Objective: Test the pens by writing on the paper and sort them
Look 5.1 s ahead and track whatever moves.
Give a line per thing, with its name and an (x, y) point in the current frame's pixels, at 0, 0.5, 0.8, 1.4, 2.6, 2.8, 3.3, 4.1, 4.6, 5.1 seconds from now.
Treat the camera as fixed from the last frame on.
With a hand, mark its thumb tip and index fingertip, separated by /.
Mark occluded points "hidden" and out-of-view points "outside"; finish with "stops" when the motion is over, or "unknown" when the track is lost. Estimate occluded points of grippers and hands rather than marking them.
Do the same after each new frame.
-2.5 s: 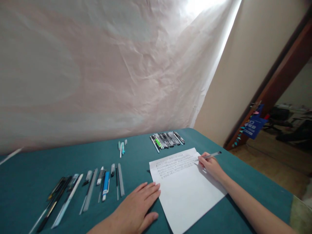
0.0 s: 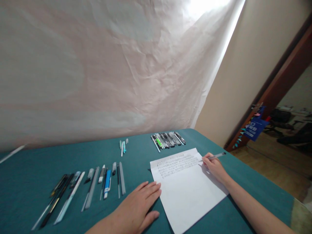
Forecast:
clear pen with black end: (214, 157) (164, 159) (127, 144) (125, 146) (114, 200) (116, 197) (117, 198) (115, 203) (100, 184) (131, 155)
clear pen cap: (127, 141) (127, 141) (127, 141) (132, 144) (123, 166) (125, 167) (127, 169) (126, 172) (114, 165) (133, 144)
left hand: (159, 216)/(166, 192) (154, 217)/(160, 199) (150, 206)/(150, 204) (146, 197)/(149, 197) (120, 161)/(120, 159) (121, 162)/(123, 160) (124, 164)/(125, 162) (125, 165)/(126, 163) (114, 159)/(115, 157) (117, 162)/(116, 155)
right hand: (204, 158)/(206, 163) (160, 154)/(159, 153) (131, 147)/(130, 143) (131, 148)/(131, 144) (133, 183)/(128, 181) (133, 180)/(128, 180) (134, 180)/(127, 178) (133, 185)/(122, 181) (131, 174)/(130, 178) (143, 155)/(145, 158)

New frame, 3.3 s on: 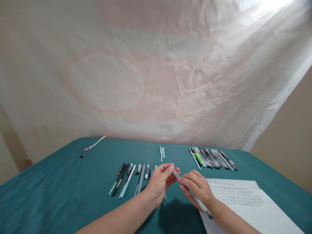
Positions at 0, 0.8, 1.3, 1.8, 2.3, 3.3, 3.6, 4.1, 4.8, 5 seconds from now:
clear pen with black end: (194, 196) (193, 198) (175, 176) (182, 161) (188, 151) (190, 157) stops
clear pen cap: (175, 173) (176, 176) (165, 165) (177, 151) (188, 149) stops
white pen refill: (162, 155) (162, 155) (162, 155) (162, 155) (162, 155) hidden hidden hidden (177, 164) (179, 166)
pale green pen grip section: (160, 150) (160, 150) (160, 150) (160, 150) (160, 150) (162, 151) (166, 154) (171, 162) (173, 164) (173, 164)
left hand: (173, 167)/(173, 166) (174, 168)/(173, 167) (165, 159)/(164, 158) (167, 163)/(164, 157) (173, 179)/(178, 172) (173, 176)/(177, 175) (174, 178)/(178, 177) (176, 180)/(179, 178) (181, 186)/(184, 184) (181, 185)/(184, 185)
right hand: (182, 186)/(177, 182) (180, 191)/(173, 183) (178, 179)/(177, 183) (185, 164)/(187, 168) (195, 156)/(193, 158) (167, 154)/(163, 154) (173, 159)/(168, 157) (179, 167)/(176, 164) (182, 169)/(180, 168) (183, 171)/(181, 167)

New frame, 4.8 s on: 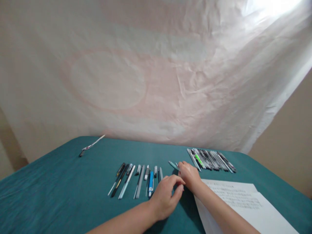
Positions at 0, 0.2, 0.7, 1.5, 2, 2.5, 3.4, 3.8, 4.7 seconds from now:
turquoise pen body: (164, 153) (164, 153) (164, 153) (182, 177) (184, 177) (183, 177) (185, 178) stops
white pen refill: (177, 165) (179, 167) (181, 170) (186, 166) (193, 155) (190, 160) (193, 165) (193, 166) (195, 166)
pale green pen grip section: (173, 165) (173, 165) (173, 165) (173, 165) (173, 165) (173, 165) (178, 159) (202, 144) (197, 150)
left hand: (182, 187)/(185, 186) (182, 187)/(185, 186) (181, 185)/(184, 182) (183, 185)/(182, 173) (185, 183)/(185, 185) stops
right hand: (182, 170)/(180, 169) (183, 172)/(181, 168) (185, 173)/(182, 173) (184, 166)/(182, 166) (192, 151)/(191, 152) (188, 160)/(189, 160) (181, 163)/(178, 161) (203, 148)/(197, 144) (197, 157)/(195, 156)

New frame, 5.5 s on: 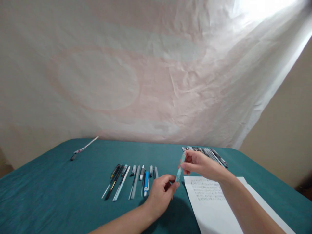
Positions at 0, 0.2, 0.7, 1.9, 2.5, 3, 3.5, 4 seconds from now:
right hand: (181, 166)/(183, 166) (181, 165)/(183, 165) (185, 157)/(177, 153) (188, 155)/(181, 156) (185, 153)/(182, 158) (184, 151)/(178, 154) (182, 153)/(179, 157) (179, 153)/(177, 159)

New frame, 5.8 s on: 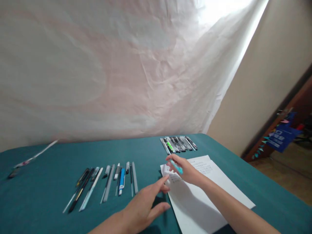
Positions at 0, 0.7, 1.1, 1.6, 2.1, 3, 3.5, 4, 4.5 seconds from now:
turquoise pen body: hidden (232, 164) (232, 165) (231, 166) (232, 165) (232, 166) (215, 178) (153, 181) (150, 176)
pale green pen grip section: hidden (220, 167) (220, 168) (220, 169) (220, 169) (221, 169) (208, 170) (154, 164) (151, 160)
left hand: (167, 207)/(170, 179) (172, 220)/(178, 196) stops

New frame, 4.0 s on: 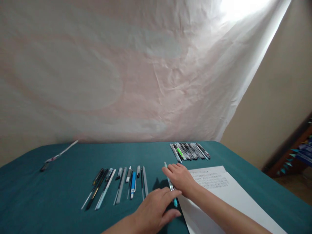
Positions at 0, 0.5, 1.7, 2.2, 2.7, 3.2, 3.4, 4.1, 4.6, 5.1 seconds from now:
turquoise pen body: (171, 187) (168, 182) (167, 149) (160, 160) stops
pale green pen grip section: (167, 170) (165, 165) hidden (168, 150) stops
frosted grey pen barrel: (145, 181) (145, 181) (145, 181) (146, 187) (152, 175) (151, 175) (149, 178) (123, 175) (127, 175) (122, 172)
thin black pen refill: (142, 185) (142, 185) (142, 185) (143, 192) (150, 176) (147, 169) (146, 171) (154, 166) (152, 175) (139, 165)
left hand: (181, 216)/(182, 196) (176, 204)/(179, 196) (171, 205)/(175, 193) (142, 170)/(145, 168) (137, 182)/(140, 178) (150, 192)/(150, 190) (150, 192)/(151, 195) (131, 173)/(130, 172) (133, 175)/(132, 173) (127, 171)/(128, 170)
right hand: (167, 173)/(166, 173) (169, 169)/(162, 161) (169, 150)/(171, 148) (143, 184)/(146, 172) (158, 183)/(154, 174) (146, 179)/(144, 179) (140, 183)/(142, 183) (156, 173)/(157, 179) (157, 178)/(158, 184) (151, 160)/(144, 163)

